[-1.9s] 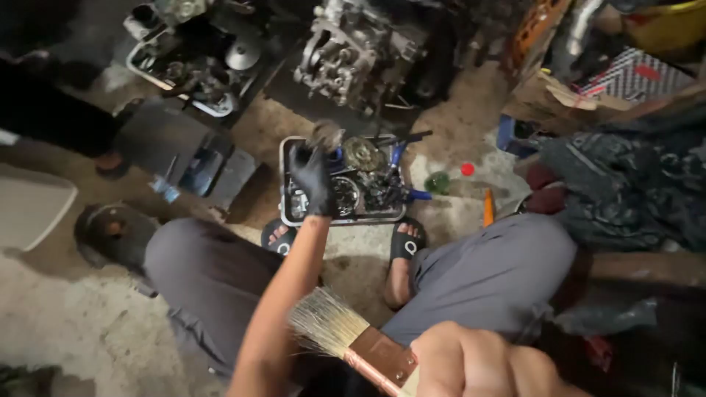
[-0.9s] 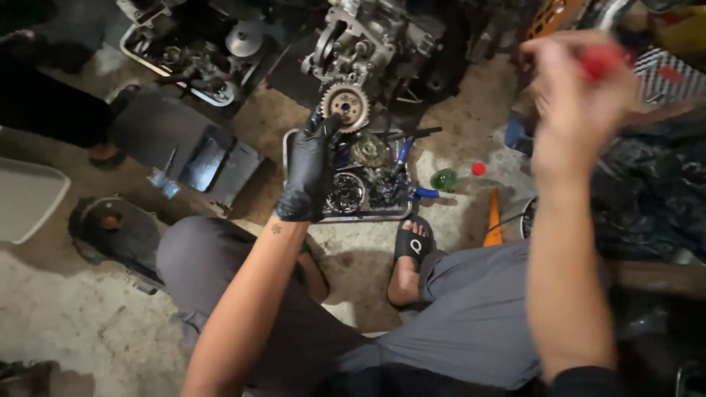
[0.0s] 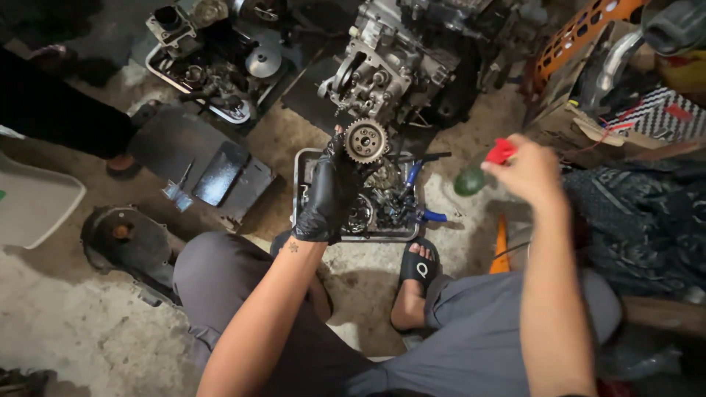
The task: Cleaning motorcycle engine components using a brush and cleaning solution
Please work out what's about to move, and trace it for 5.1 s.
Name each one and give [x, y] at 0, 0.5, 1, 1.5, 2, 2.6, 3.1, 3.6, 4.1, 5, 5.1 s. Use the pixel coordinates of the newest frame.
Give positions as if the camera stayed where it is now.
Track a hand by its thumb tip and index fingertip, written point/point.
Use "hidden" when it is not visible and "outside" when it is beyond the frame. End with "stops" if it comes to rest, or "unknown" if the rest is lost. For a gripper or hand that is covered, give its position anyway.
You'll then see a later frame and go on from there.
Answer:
metal sprocket gear: [365, 140] [380, 154] [392, 167] [407, 183] [411, 193] [402, 176] [411, 184] [408, 189] [400, 185] [389, 169] [390, 166]
paintbrush with red-tipped handle: [503, 149] [502, 177] [447, 189] [438, 192] [430, 196] [497, 170] [439, 187] [442, 187] [521, 151] [484, 183] [488, 182]
plastic bottle of green liquid with red cap: [480, 172] [442, 210] [431, 237] [445, 261] [445, 268] [451, 212] [443, 267] [451, 265] [470, 191] [463, 199] [462, 200]
left hand: [343, 129]/[358, 123] [355, 146]/[371, 135] [373, 159]/[384, 152] [394, 180]/[404, 163] [409, 184]/[418, 180] [385, 170]/[392, 167] [403, 178]/[410, 167] [401, 182]/[410, 177] [392, 176]/[396, 178] [371, 161]/[382, 158] [370, 161]/[382, 156]
right hand: [486, 166]/[500, 155] [462, 169]/[463, 160] [413, 190]/[423, 184] [415, 204]/[432, 208] [414, 213]/[435, 222] [451, 174]/[457, 166] [415, 206]/[432, 213] [417, 211]/[438, 217] [484, 158]/[514, 159] [475, 191]/[486, 184] [478, 191]/[489, 185]

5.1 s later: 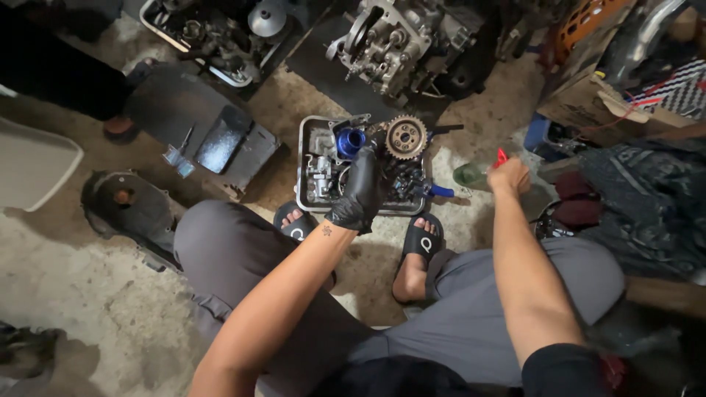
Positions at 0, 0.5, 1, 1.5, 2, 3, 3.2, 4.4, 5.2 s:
metal sprocket gear: [406, 137] [397, 131] [394, 131] [390, 127] [394, 130] [404, 138] stops
paintbrush with red-tipped handle: [502, 158] [544, 126] [452, 146] [451, 162] [454, 168] [463, 156] [441, 177] [465, 169] [464, 172]
plastic bottle of green liquid with red cap: [475, 175] [526, 161] stops
left hand: [386, 130]/[397, 126] [378, 128]/[398, 118] [376, 122]/[389, 121] [371, 122]/[382, 119] [373, 129]/[382, 125] [389, 131]/[398, 129] stops
right hand: [491, 167]/[502, 162] [565, 87]/[534, 111] [452, 158]/[453, 150] [456, 170]/[451, 166] [462, 169]/[457, 166] [472, 160]/[466, 161] [449, 174]/[446, 175] [469, 164]/[464, 168] [477, 158]/[469, 166]

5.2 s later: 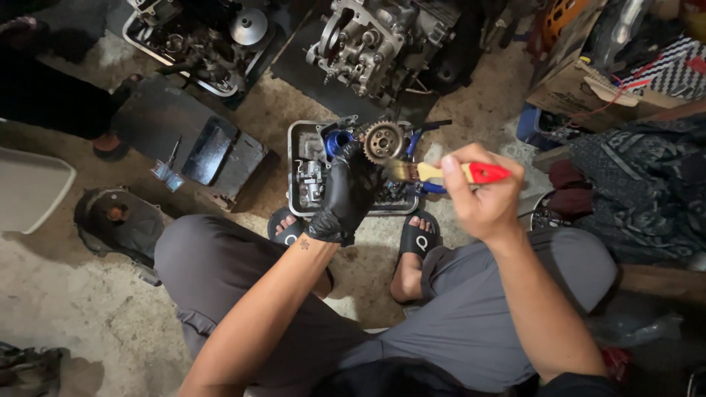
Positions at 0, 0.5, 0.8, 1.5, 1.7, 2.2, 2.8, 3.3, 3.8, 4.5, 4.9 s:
paintbrush with red-tipped handle: [439, 172] [460, 151] [453, 157] [453, 156] [437, 152] [414, 176] [439, 162] [403, 180] [411, 173] [412, 173] [438, 155]
left hand: [365, 135]/[375, 133] [375, 150]/[378, 138] [370, 153]/[376, 149] [368, 131]/[380, 129] [365, 131]/[380, 130] [349, 144]/[365, 132] [349, 137]/[369, 123] [358, 146]/[366, 136] [360, 142]/[371, 134] [354, 137]/[371, 128] [377, 145]/[379, 127]
right hand: [450, 157]/[445, 166] [473, 139]/[457, 150] [465, 139]/[454, 154] [459, 151]/[454, 156] [445, 153]/[437, 154] [421, 173]/[415, 173] [445, 157]/[441, 162] [410, 183]/[408, 182] [412, 174]/[412, 174] [419, 172]/[410, 174] [435, 161]/[434, 160]

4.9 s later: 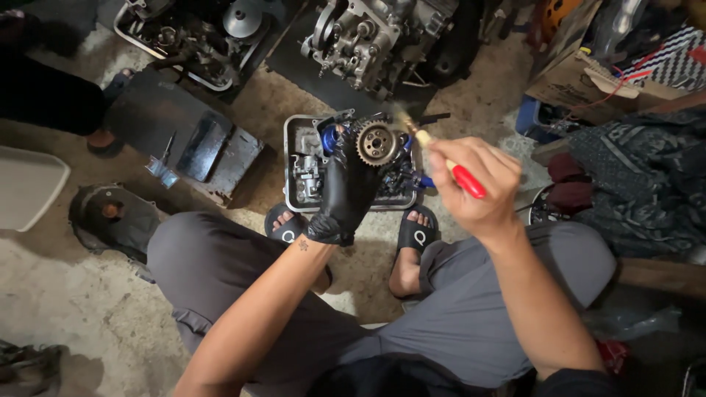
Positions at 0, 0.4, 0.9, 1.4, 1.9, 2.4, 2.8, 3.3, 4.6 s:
metal sprocket gear: [376, 143] [368, 138] [368, 138] [363, 134] [368, 139] [373, 144] stops
paintbrush with red-tipped handle: [435, 150] [424, 174] [435, 174] [461, 153] [439, 157] [421, 179] [416, 187] [448, 161] [419, 177]
left hand: [373, 139]/[376, 121] [341, 129]/[356, 123] [341, 125]/[357, 121] [340, 119]/[356, 117] [383, 143]/[351, 121] [354, 137]/[366, 133] [371, 149]/[384, 145] [381, 155]/[394, 150] [350, 124]/[369, 117]
right hand: [432, 156]/[431, 154] [426, 172]/[424, 171] [445, 162]/[436, 170] [449, 146]/[456, 148] [422, 155]/[430, 155] [404, 182]/[409, 183] [407, 185]/[407, 184] [438, 160]/[437, 164] [408, 171]/[415, 171]

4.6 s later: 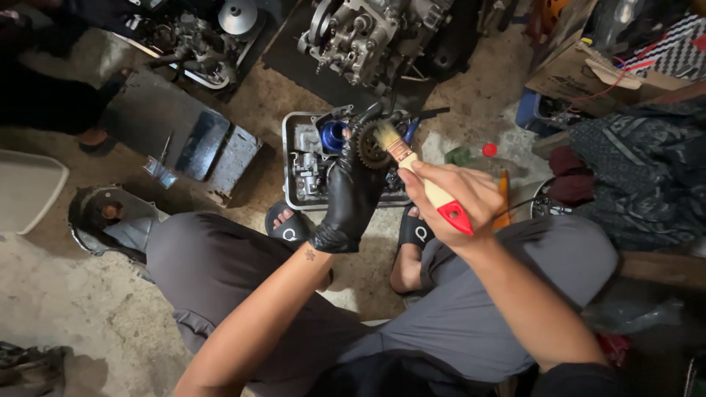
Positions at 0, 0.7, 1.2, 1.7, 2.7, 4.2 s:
metal sprocket gear: [375, 146] [366, 150] [379, 164] [364, 158] [368, 159] [367, 148]
paintbrush with red-tipped handle: [419, 174] [421, 179] [431, 176] [428, 165] [431, 165] [491, 157]
left hand: [349, 122]/[368, 114] [374, 146]/[357, 121] [372, 149]/[381, 141] [344, 141]/[358, 137] [353, 127]/[366, 126] [339, 122]/[362, 122]
right hand: [408, 169]/[415, 168] [404, 173]/[409, 175] [417, 169]/[419, 171] [413, 159]/[419, 164] [416, 161]/[418, 168] [498, 137]/[486, 149]

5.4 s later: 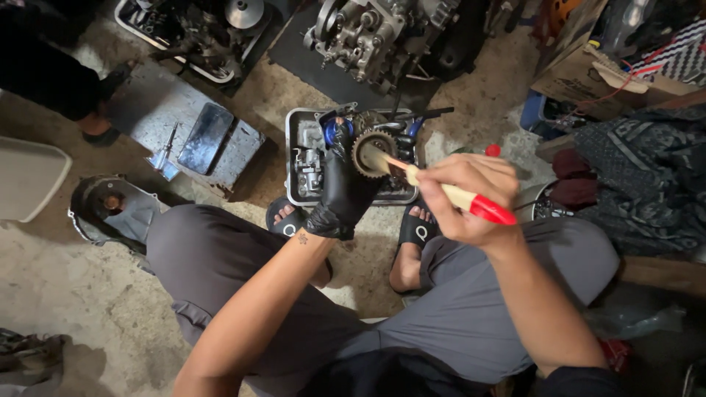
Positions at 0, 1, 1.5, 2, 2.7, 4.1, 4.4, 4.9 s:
paintbrush with red-tipped handle: [436, 185] [410, 193] [460, 169] [414, 175] [430, 180] [457, 187] [440, 182] [450, 167]
left hand: [339, 118]/[368, 117] [380, 141]/[377, 129] [365, 123]/[379, 126] [350, 128]/[374, 129] [348, 122]/[370, 122] unknown
right hand: [418, 178]/[420, 181] [398, 188]/[398, 190] [438, 168]/[441, 165] [398, 171]/[394, 169] [424, 162]/[425, 178] [454, 177]/[443, 173] [438, 173]/[434, 177] [437, 160]/[433, 169]

